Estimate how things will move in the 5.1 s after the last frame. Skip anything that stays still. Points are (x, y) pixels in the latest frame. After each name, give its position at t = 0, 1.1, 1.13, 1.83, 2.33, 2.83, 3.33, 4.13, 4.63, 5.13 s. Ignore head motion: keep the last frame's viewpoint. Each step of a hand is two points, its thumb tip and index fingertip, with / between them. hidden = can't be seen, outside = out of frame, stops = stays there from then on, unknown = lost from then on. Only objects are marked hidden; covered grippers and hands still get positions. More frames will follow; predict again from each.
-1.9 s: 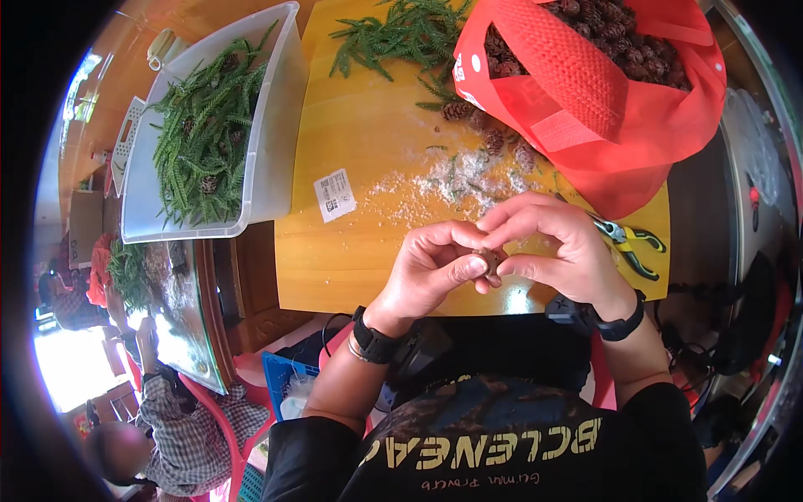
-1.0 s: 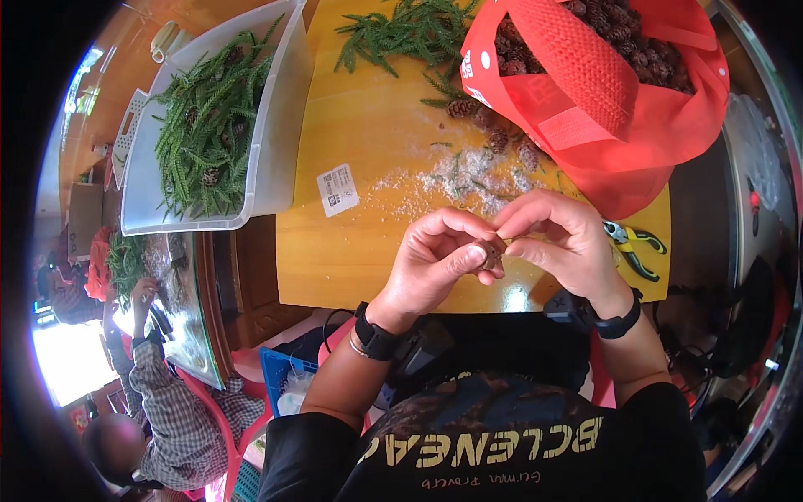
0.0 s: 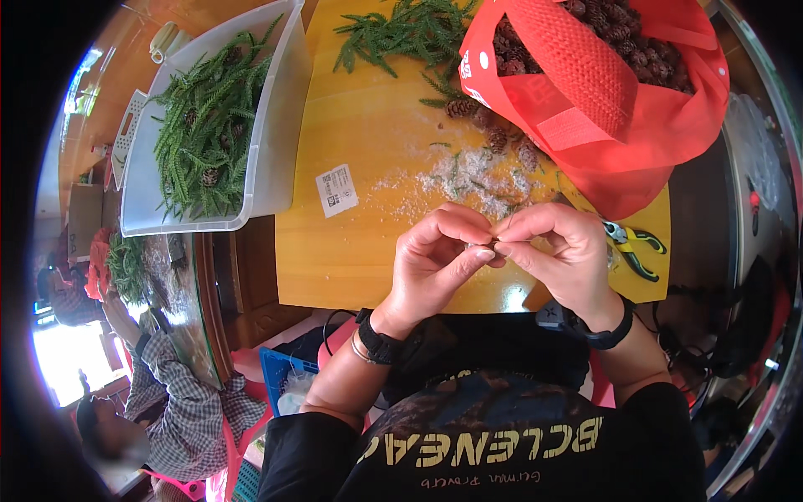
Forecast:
small brown pine cone with wire: (489, 248) (486, 245) (486, 245) (491, 257) (477, 244) (469, 245) (482, 240) (487, 254) (491, 254) (494, 244)
yellow and black pliers: (624, 238) (624, 238) (624, 238) (624, 238) (624, 238) (640, 256) (630, 284) (596, 284) (593, 284) (593, 275)
left hand: (487, 255)/(484, 242) (483, 248)/(485, 235) (482, 247)/(484, 232) (481, 249)/(491, 241) (459, 244)/(473, 215) (473, 268)/(459, 218) (501, 264)/(470, 222) (500, 276)/(475, 237) (500, 274)/(476, 241) (523, 279)/(482, 204)
right hand: (500, 251)/(504, 243) (509, 247)/(522, 242) (508, 248)/(521, 243) (512, 265)/(527, 253) (630, 274)/(640, 245) (654, 273)/(660, 255) (626, 314)/(644, 304) (588, 304)/(627, 293) (586, 301)/(624, 295) (581, 290)/(614, 283)

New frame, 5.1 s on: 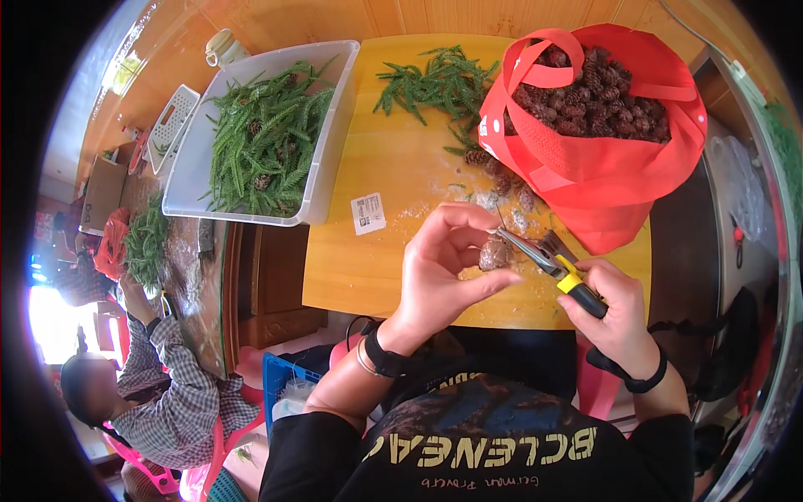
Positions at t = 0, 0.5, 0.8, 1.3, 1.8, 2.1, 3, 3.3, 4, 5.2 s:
small brown pine cone with wire: (494, 255) (497, 255) (489, 270) (492, 239) (491, 251) (487, 257) (493, 254) (488, 253) (535, 274) (552, 275)
yellow and black pliers: (566, 277) (568, 278) (568, 284) (567, 267) (565, 274) (564, 278) (609, 289) (608, 285) (607, 277) (607, 277)
left hand: (514, 281)/(487, 226) (501, 262)/(490, 252) (480, 260)/(489, 249) (499, 256)/(482, 222) (477, 234)/(487, 231) (472, 229)/(491, 241) (474, 252)/(495, 230) (463, 235)/(498, 230) (521, 255)/(538, 254) (468, 144)/(461, 131)
right hand: (562, 302)/(590, 296) (568, 298)/(600, 299) (569, 300)/(599, 300) (570, 286)/(599, 289) (566, 291)/(594, 293) (565, 295)/(592, 293) (606, 331)/(599, 303) (614, 312)/(625, 298) (546, 301)/(547, 244) (549, 286)/(543, 258)

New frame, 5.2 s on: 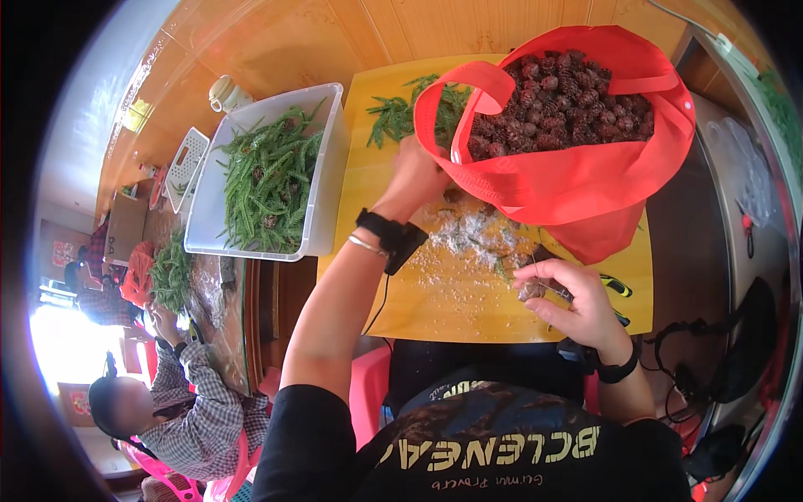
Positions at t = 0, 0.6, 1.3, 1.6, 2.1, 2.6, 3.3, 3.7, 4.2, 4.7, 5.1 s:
small brown pine cone with wire: (532, 290) (506, 282) (478, 286) (496, 276) (504, 280) (510, 307) (495, 315) stops
green artificial pine sprig: hidden (421, 227) (426, 265) (450, 274) (462, 299) (451, 296) (445, 294) stops
left hand: (455, 168)/(449, 156) (397, 227)/(418, 218) (416, 273)/(437, 256) (447, 294)/(451, 246) (471, 318)/(454, 281) (463, 299)/(433, 284) (456, 309)/(468, 250) (448, 297)/(447, 260) (455, 299)/(458, 258) (457, 303)/(453, 270) (451, 305)/(437, 276)
right hand: (530, 301)/(523, 275) (507, 297)/(500, 275) (477, 303)/(469, 279) (483, 291)/(475, 264) (486, 294)/(477, 270) (505, 323)/(500, 308) (490, 328)/(483, 310) (496, 314)/(486, 304) (494, 310)/(485, 303) (493, 313)/(483, 301) (493, 318)/(481, 301)

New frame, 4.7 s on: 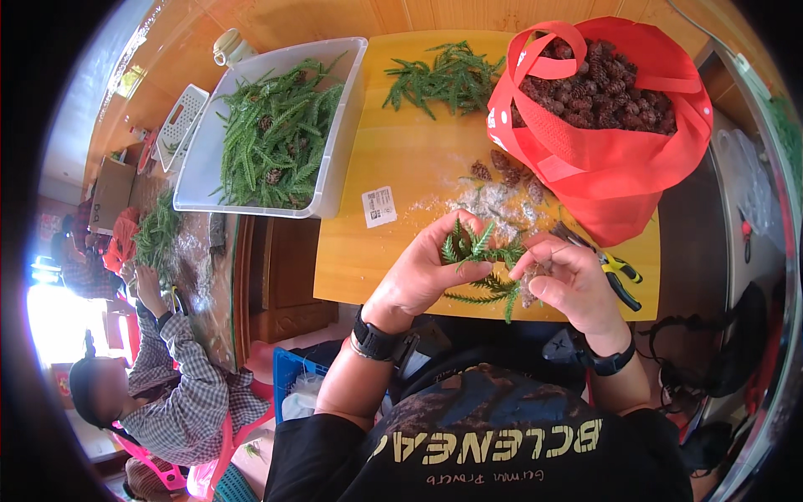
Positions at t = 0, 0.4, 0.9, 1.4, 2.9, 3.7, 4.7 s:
small brown pine cone with wire: (533, 282) (536, 281) (536, 280) (539, 275) (505, 258) (503, 233) (496, 241)
green artificial pine sprig: (484, 262) (486, 263) (488, 268) (493, 264) (490, 243) (495, 216) (489, 218)
left hand: (488, 273)/(483, 238) (486, 274)/(470, 241) (484, 278)/(471, 250) (480, 267)/(465, 253) (474, 255)/(470, 250) (482, 245)/(474, 236) (498, 258)/(468, 246)
right hand: (531, 284)/(517, 272) (533, 289)/(516, 272) (532, 288)/(514, 267) (532, 283)/(516, 256) (506, 273)/(522, 214) (510, 247)/(502, 193) (547, 221)/(522, 180)

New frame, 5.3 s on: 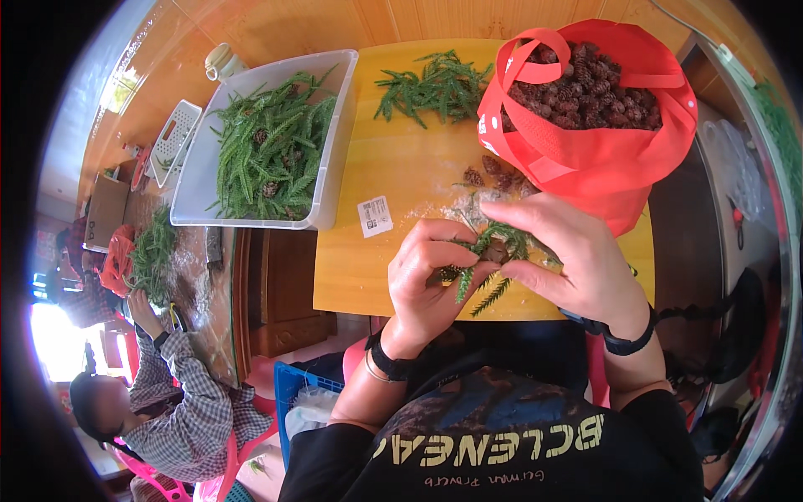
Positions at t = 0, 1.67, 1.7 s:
green artificial pine sprig: (488, 251) (514, 273) (513, 274)
left hand: (496, 267)/(469, 257) (518, 286)/(497, 270) (519, 286)/(497, 269)
right hand: (517, 263)/(501, 217) (518, 266)/(511, 251) (518, 266)/(511, 251)

